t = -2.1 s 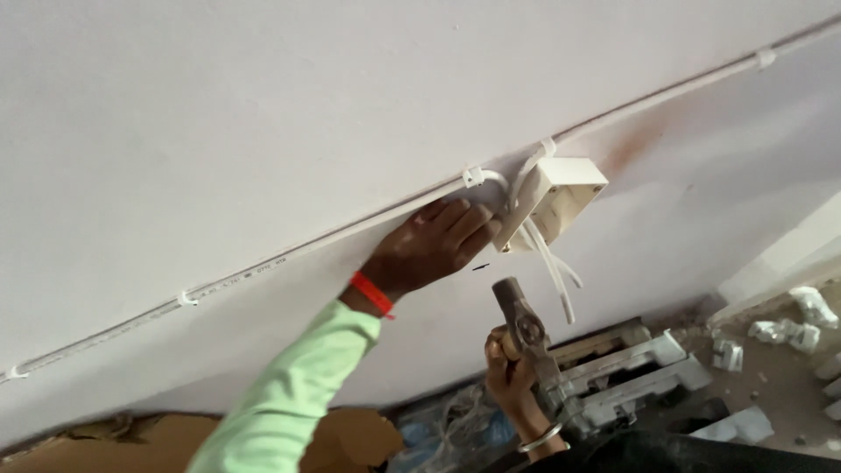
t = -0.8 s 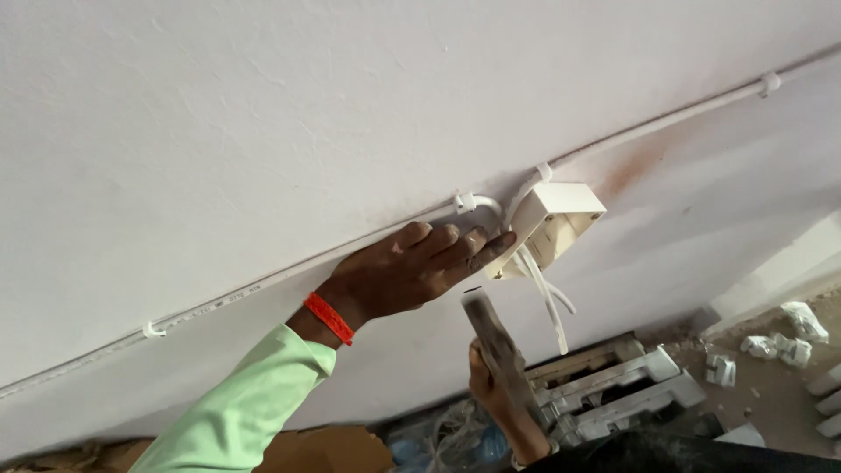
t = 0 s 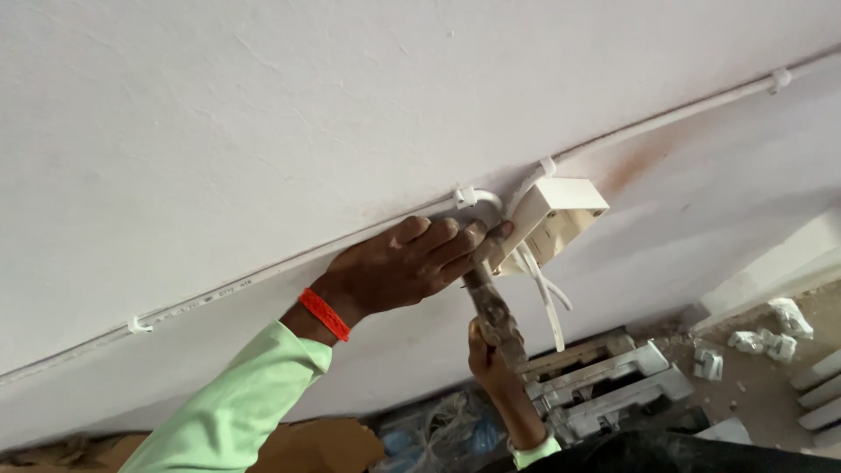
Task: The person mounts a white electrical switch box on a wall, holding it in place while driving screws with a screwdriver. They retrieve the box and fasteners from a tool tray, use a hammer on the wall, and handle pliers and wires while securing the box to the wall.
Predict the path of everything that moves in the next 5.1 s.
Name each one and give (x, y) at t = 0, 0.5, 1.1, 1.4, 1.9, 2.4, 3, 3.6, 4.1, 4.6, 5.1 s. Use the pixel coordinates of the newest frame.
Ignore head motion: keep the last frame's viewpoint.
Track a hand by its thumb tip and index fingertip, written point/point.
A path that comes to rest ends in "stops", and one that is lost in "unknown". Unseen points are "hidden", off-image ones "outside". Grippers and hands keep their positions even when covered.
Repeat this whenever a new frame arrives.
hammer with wooden handle: (493, 315) (549, 387) (534, 359) (541, 379) (501, 318) (516, 321) (503, 293) (498, 308) (533, 358) (537, 372) (491, 337)
left hand: (458, 249)/(506, 225) (463, 242)/(478, 229) (455, 238)/(460, 231) (454, 243)/(462, 228) (456, 242)/(463, 232) (458, 248)/(480, 230) (455, 247)/(475, 227) (461, 254)/(480, 235) (457, 241)/(458, 237) (449, 251)/(479, 234) (453, 258)/(478, 241)
right hand: (475, 330)/(481, 326) (490, 357)/(484, 352) (490, 352)/(486, 350) (485, 324)/(486, 323) (487, 328)/(487, 319) (482, 311)/(484, 325) (483, 322)/(482, 329) (474, 326)/(471, 331) (483, 356)/(479, 357) (464, 316)/(465, 314) (460, 316)/(460, 320)

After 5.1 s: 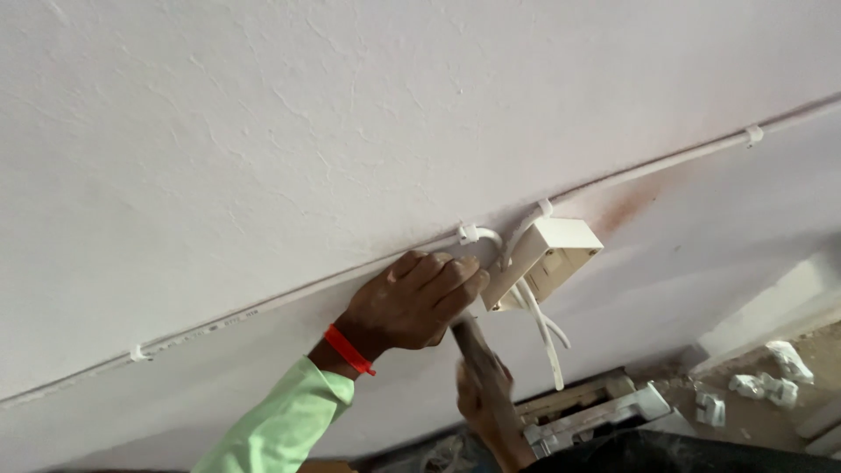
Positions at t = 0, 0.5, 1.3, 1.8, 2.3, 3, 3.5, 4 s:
hammer with wooden handle: (486, 368) (486, 334) (497, 334) (524, 384) (514, 374) (540, 406) (486, 348) (525, 351)
right hand: (456, 346)/(456, 350) (464, 356)/(463, 360) (467, 354)/(471, 372) (467, 355)/(474, 368) (474, 350)/(476, 361) (473, 331)/(475, 340) (467, 347)/(470, 356) (481, 354)/(485, 363)

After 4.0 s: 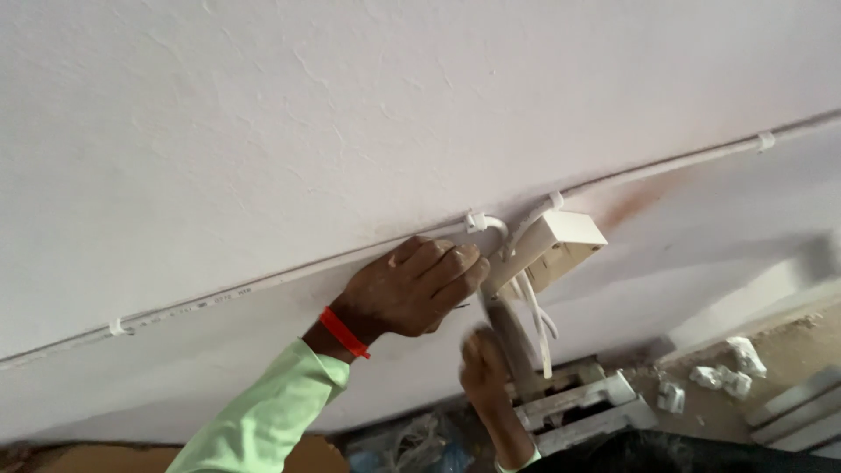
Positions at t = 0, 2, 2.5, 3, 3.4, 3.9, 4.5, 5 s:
hammer with wooden handle: (510, 342) hidden outside outside outside outside stops
white open switch box: (548, 252) (548, 252) (548, 252) (548, 252) (548, 252) (548, 252) (548, 252) (526, 267)
left hand: (457, 279)/(481, 259) (433, 269)/(451, 252) outside outside outside outside (465, 391)/(459, 377) (503, 302)/(483, 291)

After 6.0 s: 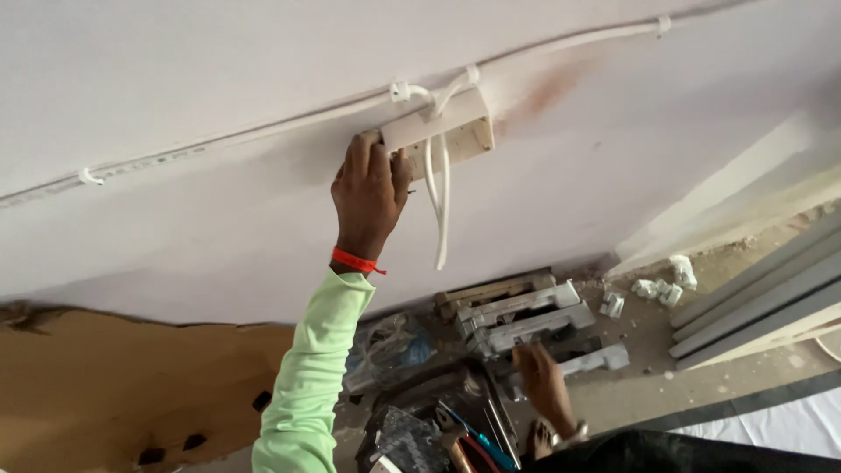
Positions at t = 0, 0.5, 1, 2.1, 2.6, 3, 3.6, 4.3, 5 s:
white open switch box: (439, 134) (442, 107) (441, 118) hidden hidden hidden hidden hidden hidden
blue screwdriver: (478, 438) (478, 438) (478, 438) (478, 438) (478, 438) (478, 438) (454, 395) (486, 445) outside
left hand: (403, 150)/(388, 154) (413, 135)/(401, 110) (418, 152)/(401, 116) outside/(421, 454) outside/(433, 469) (373, 451)/(372, 443) (375, 441)/(373, 437) (387, 440)/(390, 438) (429, 450)/(432, 437)
right hand: (520, 357)/(520, 351) (470, 160)/(516, 96) (468, 154)/(498, 99) outside/(484, 466) (448, 451)/(450, 434) (465, 442)/(465, 427) (483, 418)/(486, 403) (507, 467)/(508, 455) outside

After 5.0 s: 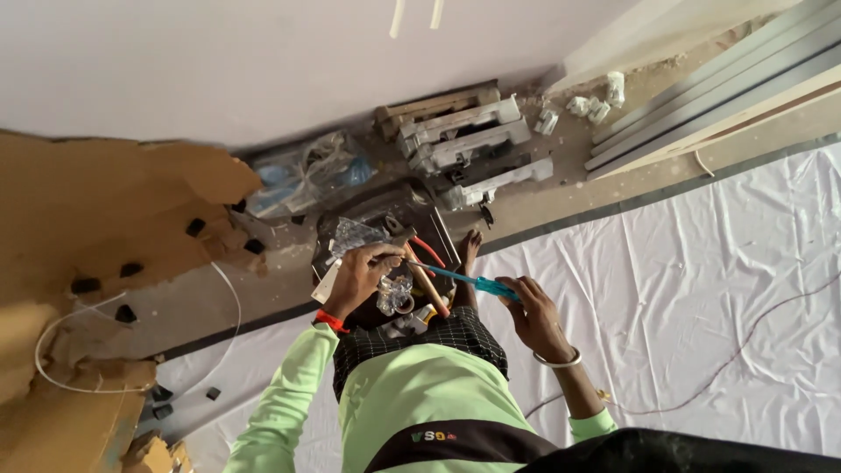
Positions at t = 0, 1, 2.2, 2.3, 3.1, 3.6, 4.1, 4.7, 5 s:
blue screwdriver: (478, 282) (494, 305) (508, 289) (499, 289) (458, 276) (455, 146) (437, 130) (439, 48) (425, 32)
small screw: (402, 258) (386, 262) (391, 243) (390, 244) (414, 121) (435, 12) (413, 17) outside outside
left hand: (400, 260)/(403, 249) (402, 268)/(403, 255) (406, 248)/(410, 240) (405, 250)/(408, 241) (410, 223)/(412, 225) outside outside outside outside
right hand: (501, 297)/(499, 280) (522, 308)/(519, 289) (525, 298)/(522, 278) (519, 301)/(517, 284) (457, 298)/(444, 320) (459, 178)/(433, 185) (447, 163)/(427, 172) (454, 104)/(454, 85) (442, 91)/(440, 100)

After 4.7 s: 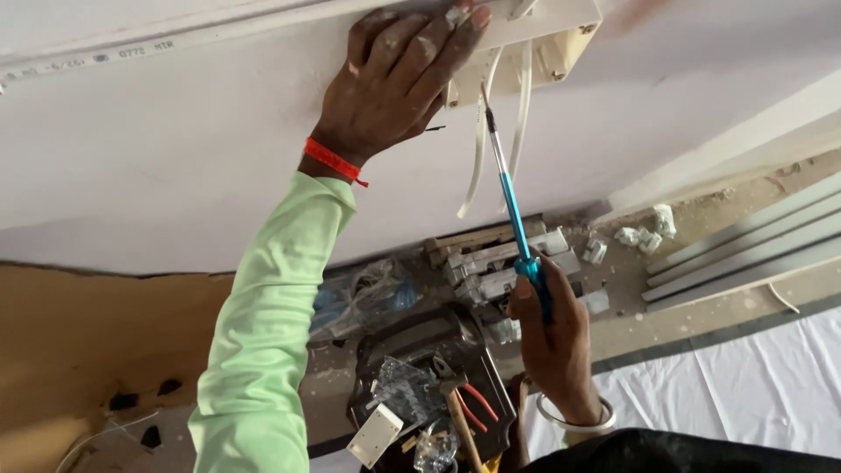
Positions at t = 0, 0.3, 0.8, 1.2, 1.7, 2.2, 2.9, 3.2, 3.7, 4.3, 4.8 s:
white open switch box: (518, 39) (520, 44) (514, 49) (513, 59) (520, 61) (484, 81) stops
blue screwdriver: (523, 252) (517, 247) (513, 234) (512, 229) (541, 213) (495, 239) (540, 227) (536, 226) (564, 200) (535, 210) (533, 202)
left hand: (423, 62)/(469, 25) (433, 61)/(474, 27) (439, 68)/(472, 33) (440, 73)/(473, 38) (451, 72)/(477, 38) (437, 173)/(415, 154) (514, 181)/(549, 171) (502, 163)/(528, 156) (513, 168)/(540, 144) (508, 149)/(526, 144) (502, 147)/(531, 129)
right hand: (528, 283)/(524, 256) (517, 275)/(512, 276) (515, 264)/(505, 250) (518, 257)/(505, 259) (568, 234)/(524, 230) (521, 251)/(479, 253) (550, 276)/(568, 261) (540, 263)/(577, 242) (608, 210)/(591, 242) (546, 233)/(569, 240) (541, 233)/(538, 251)

